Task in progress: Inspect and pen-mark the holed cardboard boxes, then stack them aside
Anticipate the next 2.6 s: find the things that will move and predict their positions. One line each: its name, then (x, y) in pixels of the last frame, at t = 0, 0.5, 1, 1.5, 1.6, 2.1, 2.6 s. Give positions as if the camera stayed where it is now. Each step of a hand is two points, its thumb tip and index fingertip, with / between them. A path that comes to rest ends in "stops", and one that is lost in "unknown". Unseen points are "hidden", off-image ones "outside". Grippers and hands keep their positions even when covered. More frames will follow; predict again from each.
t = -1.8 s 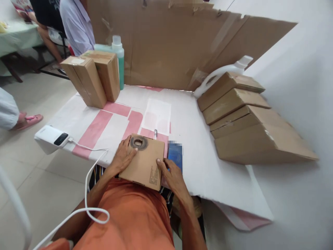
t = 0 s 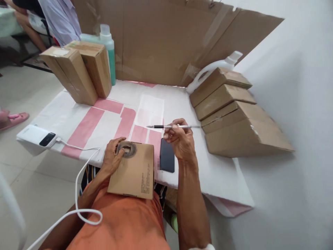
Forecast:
flat brown cardboard box with a hole: (132, 169) (137, 169) (137, 169) (138, 168) (138, 167) (138, 166) (137, 164)
pen with black grip: (173, 126) (154, 150) (147, 152) (160, 153) (162, 151) (167, 116) (150, 130)
left hand: (122, 149)/(125, 139) (132, 151)/(128, 134) (131, 156)/(127, 136) (131, 156)/(127, 136) (131, 156)/(127, 136) (130, 155)/(126, 137) (128, 153)/(121, 137)
right hand: (171, 125)/(173, 127) (146, 145)/(143, 143) (138, 147)/(136, 146) (151, 148)/(151, 153) (154, 145)/(154, 151) (161, 119)/(165, 116) (154, 134)/(157, 131)

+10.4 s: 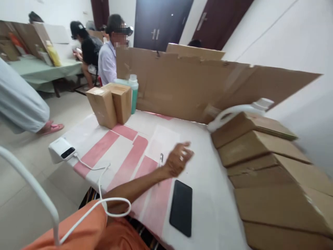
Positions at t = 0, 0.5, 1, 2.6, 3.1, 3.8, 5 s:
narrow taped cardboard box with a hole: (102, 107) (102, 107) (128, 116) (114, 186) (129, 207) (132, 211) (133, 215)

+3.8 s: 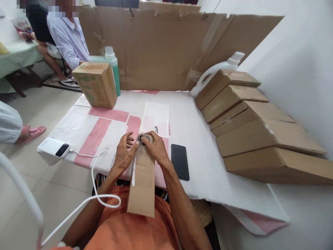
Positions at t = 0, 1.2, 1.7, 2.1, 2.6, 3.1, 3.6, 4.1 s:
pen with black grip: (157, 131) (157, 131) (156, 137) (178, 131) (170, 148) (167, 147) (175, 137) (159, 138)
left hand: (138, 143)/(136, 135) (143, 139)/(144, 137) (141, 140)/(141, 138) (146, 153)/(144, 136) (146, 154)/(143, 137) (146, 154)/(143, 137) (145, 153)/(141, 137) (141, 150)/(138, 136)
right hand: (142, 137)/(143, 137) (148, 136)/(145, 137) (154, 143)/(160, 145) (167, 131)/(168, 129) (155, 142)/(152, 143) (150, 143)/(150, 148) (163, 131)/(160, 135) (156, 145)/(159, 143)

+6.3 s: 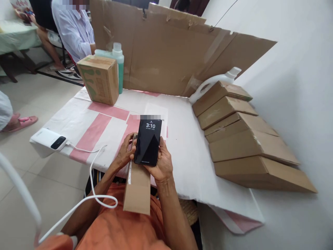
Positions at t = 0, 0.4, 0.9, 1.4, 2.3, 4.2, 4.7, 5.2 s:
narrow taped cardboard box with a hole: (138, 184) (140, 183) (147, 176) (148, 174) (138, 171) (271, 193) stops
cardboard box with green print: (99, 80) (99, 80) (99, 80) (99, 80) (99, 80) (99, 80) (99, 80) (110, 84)
black smartphone: (148, 141) (148, 142) (168, 147) (168, 155) (171, 157) stops
left hand: (137, 143)/(138, 135) (137, 146)/(137, 135) (140, 147)/(137, 134) (138, 143)/(136, 132) (121, 158)/(136, 157) (218, 148)/(209, 134) (72, 69)/(71, 72) unknown
right hand: (157, 135)/(140, 136) (156, 135)/(141, 137) (182, 143)/(164, 143) (175, 151)/(172, 159) (153, 179)/(152, 150) unknown

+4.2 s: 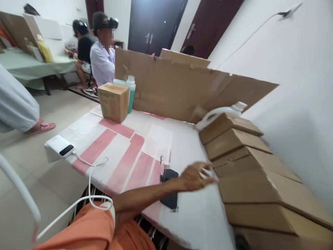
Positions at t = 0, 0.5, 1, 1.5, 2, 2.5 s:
cardboard box with green print: (114, 102) (114, 102) (121, 105) (140, 149) (135, 160) (149, 165)
left hand: (221, 183)/(213, 166) (94, 91)/(93, 93) unknown

